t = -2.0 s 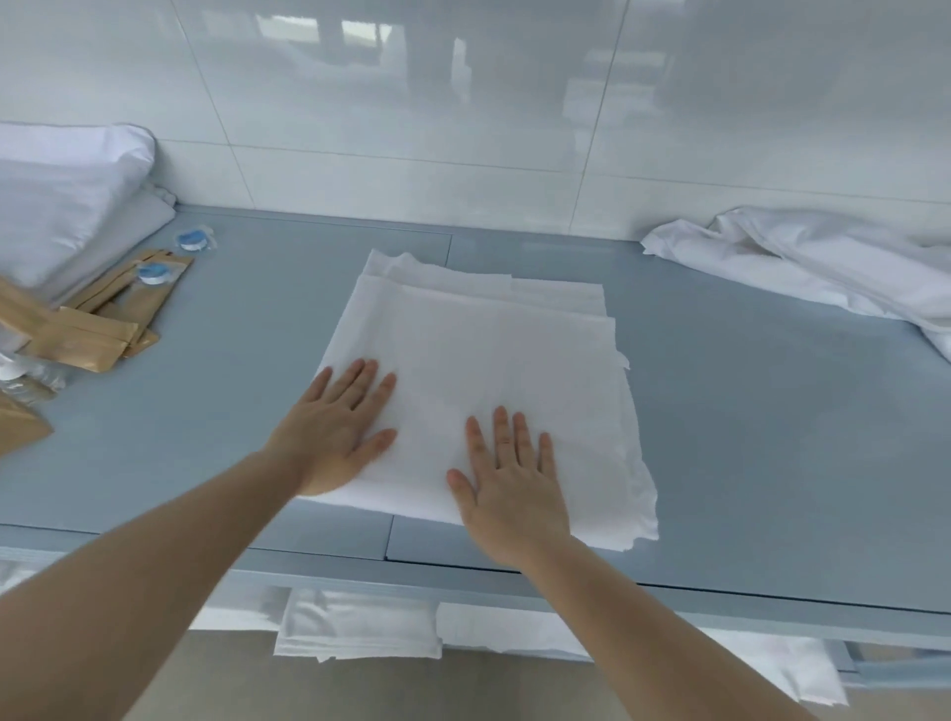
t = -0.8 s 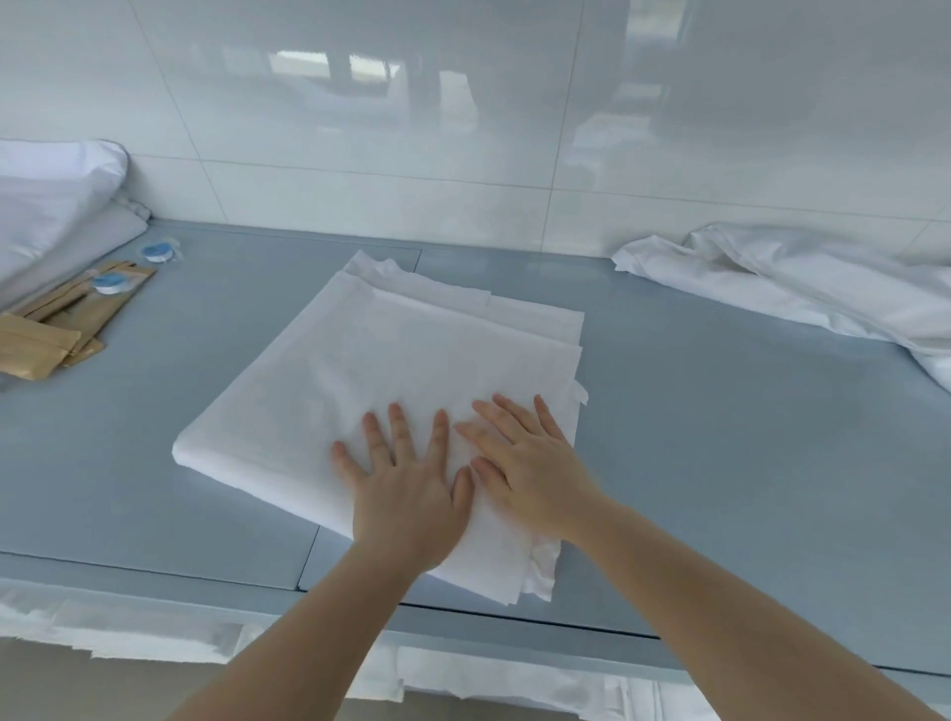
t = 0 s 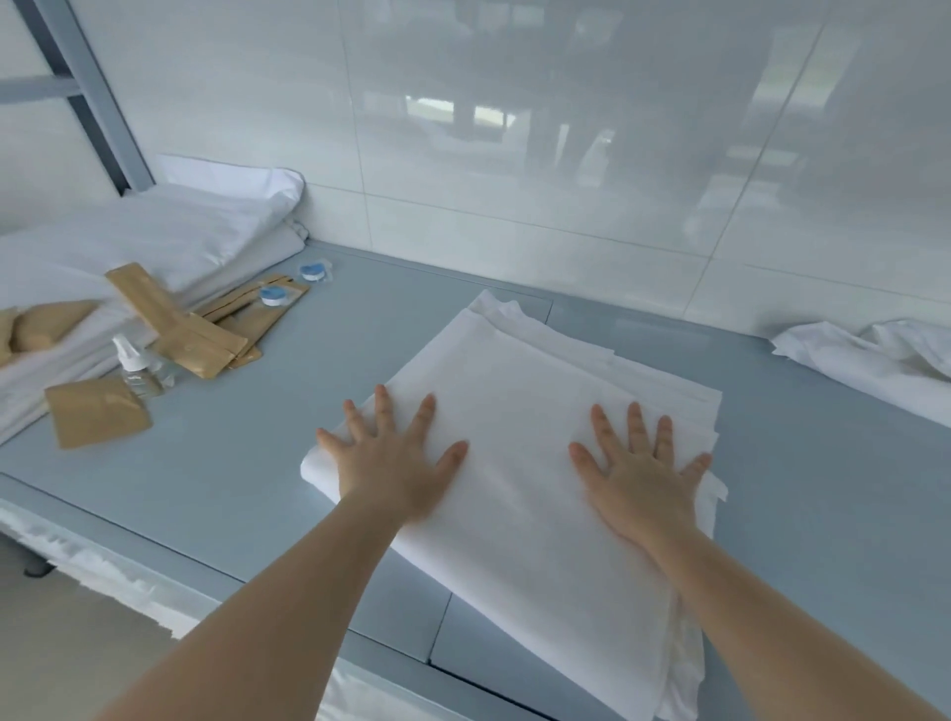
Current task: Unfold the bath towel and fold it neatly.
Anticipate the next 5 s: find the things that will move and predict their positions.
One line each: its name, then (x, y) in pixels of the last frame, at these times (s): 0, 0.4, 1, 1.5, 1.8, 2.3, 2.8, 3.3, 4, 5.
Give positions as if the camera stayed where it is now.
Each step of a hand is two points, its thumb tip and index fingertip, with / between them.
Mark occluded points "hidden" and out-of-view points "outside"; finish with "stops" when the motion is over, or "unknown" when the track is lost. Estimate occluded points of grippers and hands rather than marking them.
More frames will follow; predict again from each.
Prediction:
white towel with small tag: (528, 483) (430, 462) (399, 447) (419, 460) (415, 453) (411, 457) (399, 453) (412, 460) (411, 460) (415, 451)
left hand: (460, 436)/(426, 391) (357, 431)/(326, 389) (391, 426)/(380, 357) (428, 427)/(445, 390) (425, 433)/(439, 383) (431, 436)/(435, 370) (432, 428)/(411, 365) (435, 431)/(436, 376) (410, 413)/(414, 370) (370, 385)/(355, 347)
right hand: (579, 445)/(600, 405) (478, 429)/(502, 387) (464, 424)/(469, 417) (542, 383)/(570, 361) (559, 342)/(567, 351) (583, 366)/(592, 376) (429, 513)/(444, 420) (572, 385)/(582, 386) (495, 365)/(515, 359) (382, 402)/(389, 365)

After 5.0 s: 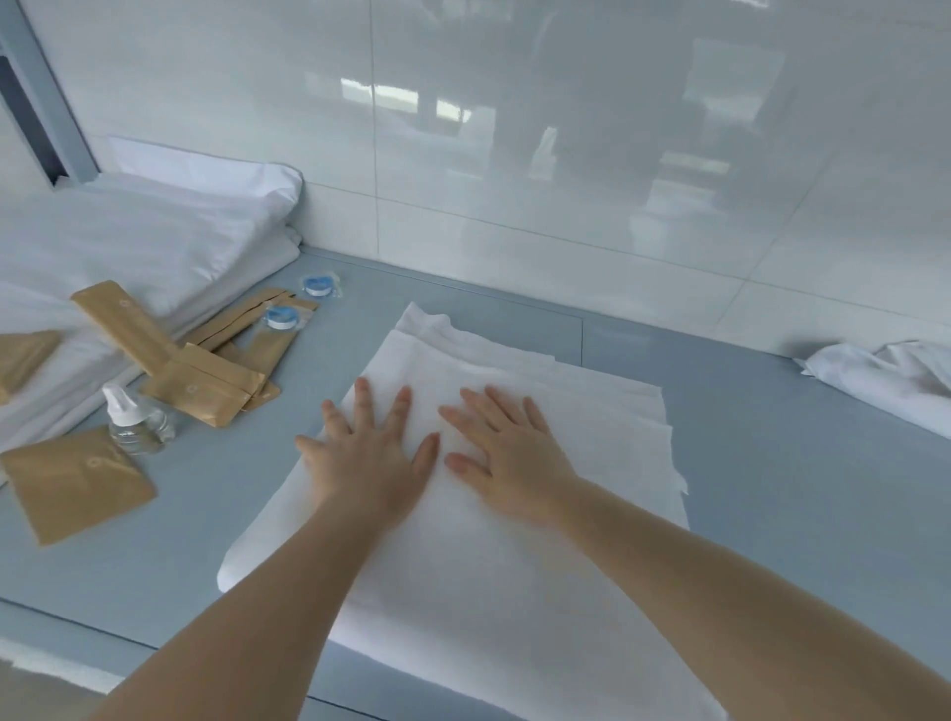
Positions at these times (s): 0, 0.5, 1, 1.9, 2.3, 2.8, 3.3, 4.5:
white towel with small tag: (490, 505) (457, 483) (448, 481) (461, 489) (485, 500) (418, 493) (412, 480) (396, 418)
left hand: (432, 430)/(404, 383) (557, 561)/(519, 479) (557, 559)/(516, 479) (565, 566)/(513, 487) (484, 569)/(442, 484) (368, 543)/(332, 464) (368, 566)/(336, 496) outside
right hand: (452, 452)/(447, 405) (688, 551)/(701, 569) (706, 622)/(715, 659) (721, 631)/(742, 686) (548, 628)/(561, 546) (433, 604)/(465, 525) (450, 612)/(475, 536) outside

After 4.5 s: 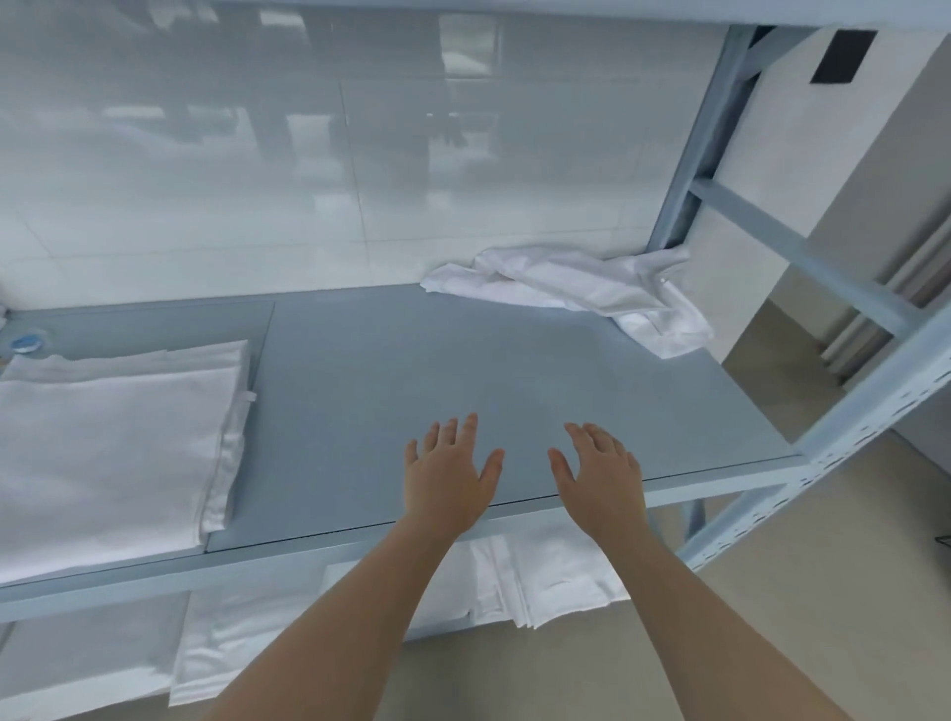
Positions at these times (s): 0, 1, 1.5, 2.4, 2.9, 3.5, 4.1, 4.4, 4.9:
white bath towel: (587, 287) (587, 287) (587, 287) (594, 323) (622, 356) (553, 416) (544, 423) (536, 423) (522, 418)
left hand: (495, 446)/(466, 406) (611, 348)/(578, 323) (646, 337)/(610, 318) (638, 329)/(636, 286) (541, 368)/(551, 375) (357, 459)/(363, 460) (437, 423)/(420, 400) (454, 425)/(434, 393) (440, 427)/(415, 396)
right hand: (554, 450)/(570, 423) (642, 350)/(648, 333) (663, 331)/(669, 303) (679, 339)/(670, 326) (616, 380)/(608, 371) (418, 450)/(410, 452) (507, 410)/(508, 386) (551, 419)/(559, 389) (539, 409)/(542, 377)

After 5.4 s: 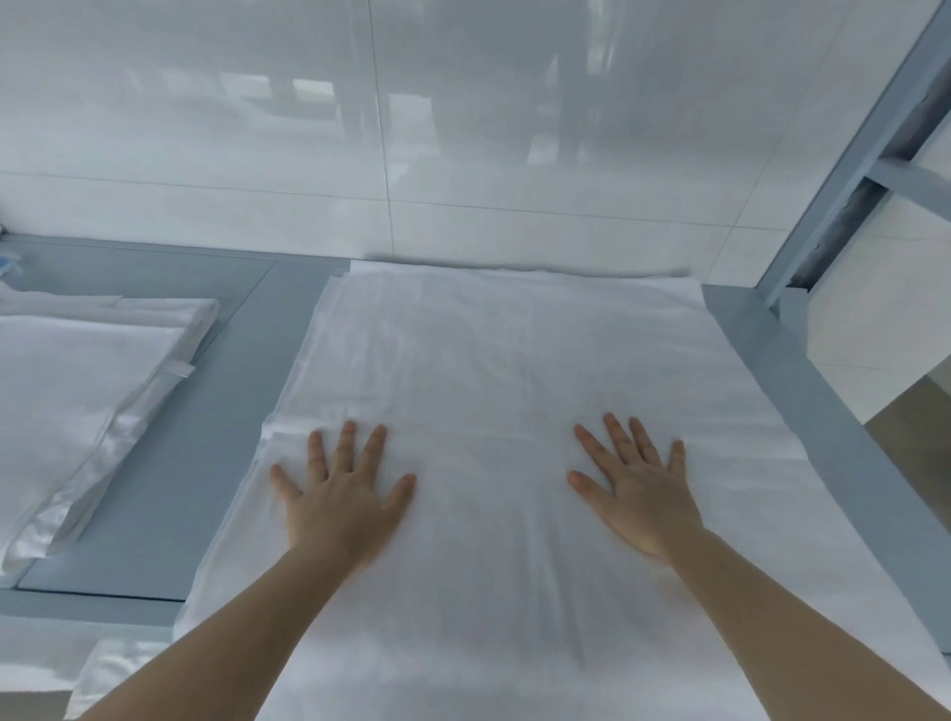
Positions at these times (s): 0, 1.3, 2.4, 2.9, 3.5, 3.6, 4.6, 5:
white bath towel: (535, 491) (503, 401) (490, 386) (518, 396) (523, 402) (525, 401) (513, 428) (495, 434)
left hand: (407, 470)/(374, 419) (452, 321)/(423, 294) (468, 307)/(453, 283) (472, 307)/(453, 284) (474, 308)/(454, 284) (475, 308)/(454, 284) (529, 352)/(517, 324) (376, 347)/(355, 322)
right hand: (575, 468)/(580, 419) (474, 335)/(477, 309) (501, 315)/(500, 294) (586, 292)/(585, 277) (643, 300)/(657, 286) (647, 299)/(665, 286) (527, 366)/(531, 340) (520, 368)/(530, 342)

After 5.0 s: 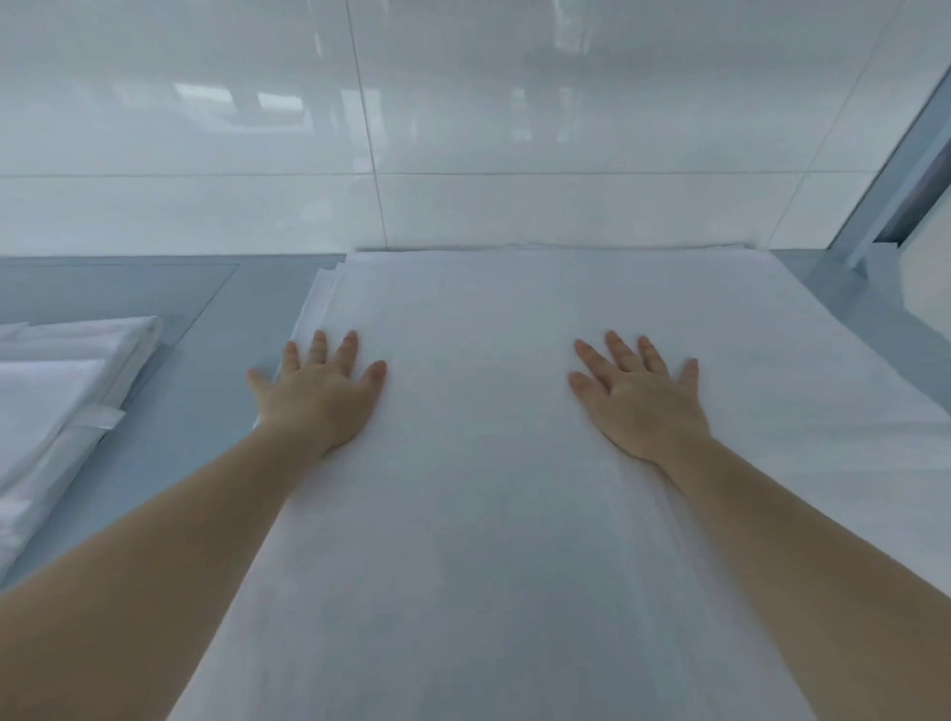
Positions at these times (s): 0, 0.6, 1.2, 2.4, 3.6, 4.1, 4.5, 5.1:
white bath towel: (557, 468) (567, 487) (595, 501) (657, 559) (616, 478) (610, 477) (605, 478) (643, 488)
left hand: (378, 362)/(347, 331) (583, 431)/(534, 375) (557, 426)/(535, 379) (402, 598)/(365, 528) (484, 452)/(412, 398) (476, 439)/(413, 390) (483, 466)/(490, 412) (405, 607)/(348, 519)
right hand: (578, 372)/(581, 336) (692, 388)/(703, 351) (586, 456)/(596, 403) (892, 613)/(892, 533) (703, 467)/(721, 411) (536, 507)/(537, 438) (671, 565)/(681, 484) (688, 561)/(681, 488)

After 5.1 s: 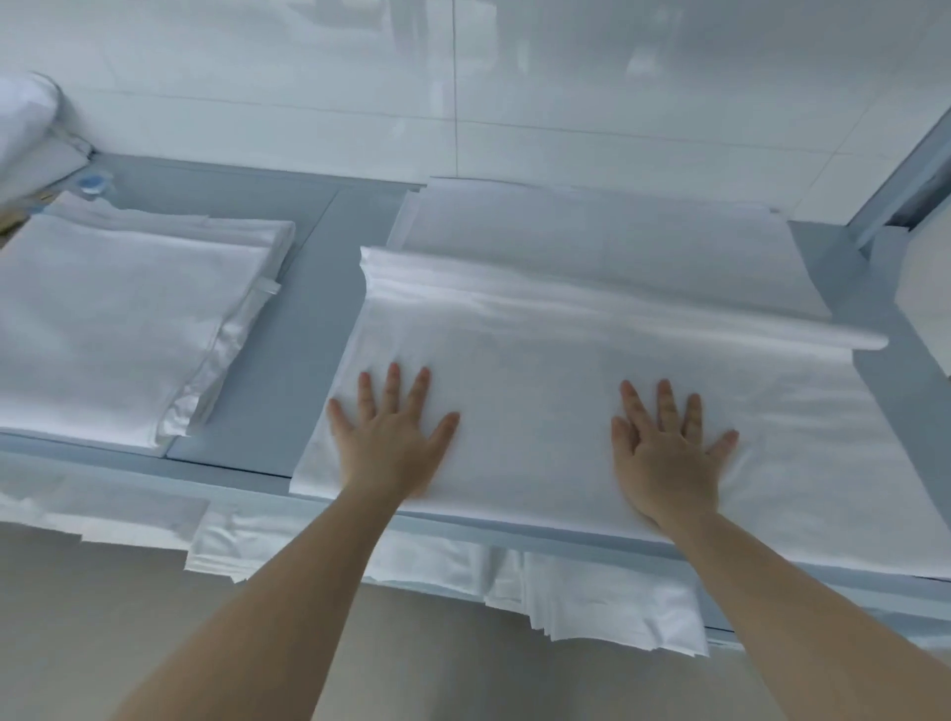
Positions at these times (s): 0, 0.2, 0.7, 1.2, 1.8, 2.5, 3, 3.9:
white bath towel: (602, 372) (600, 371) (597, 359) (607, 367) (617, 382) (608, 383) (656, 416) outside
left hand: (449, 412)/(420, 365) (412, 417)/(385, 378) (567, 468)/(542, 412) (580, 547)/(574, 457) (403, 515)/(384, 440) (443, 532)/(502, 480) (470, 559)/(468, 568) unknown
right hand: (621, 419)/(632, 381) (608, 421)/(630, 382) (709, 465)/(724, 422) (586, 564)/(596, 483) (592, 549)/(582, 497) (802, 585)/(756, 507) (949, 635)/(920, 609) outside

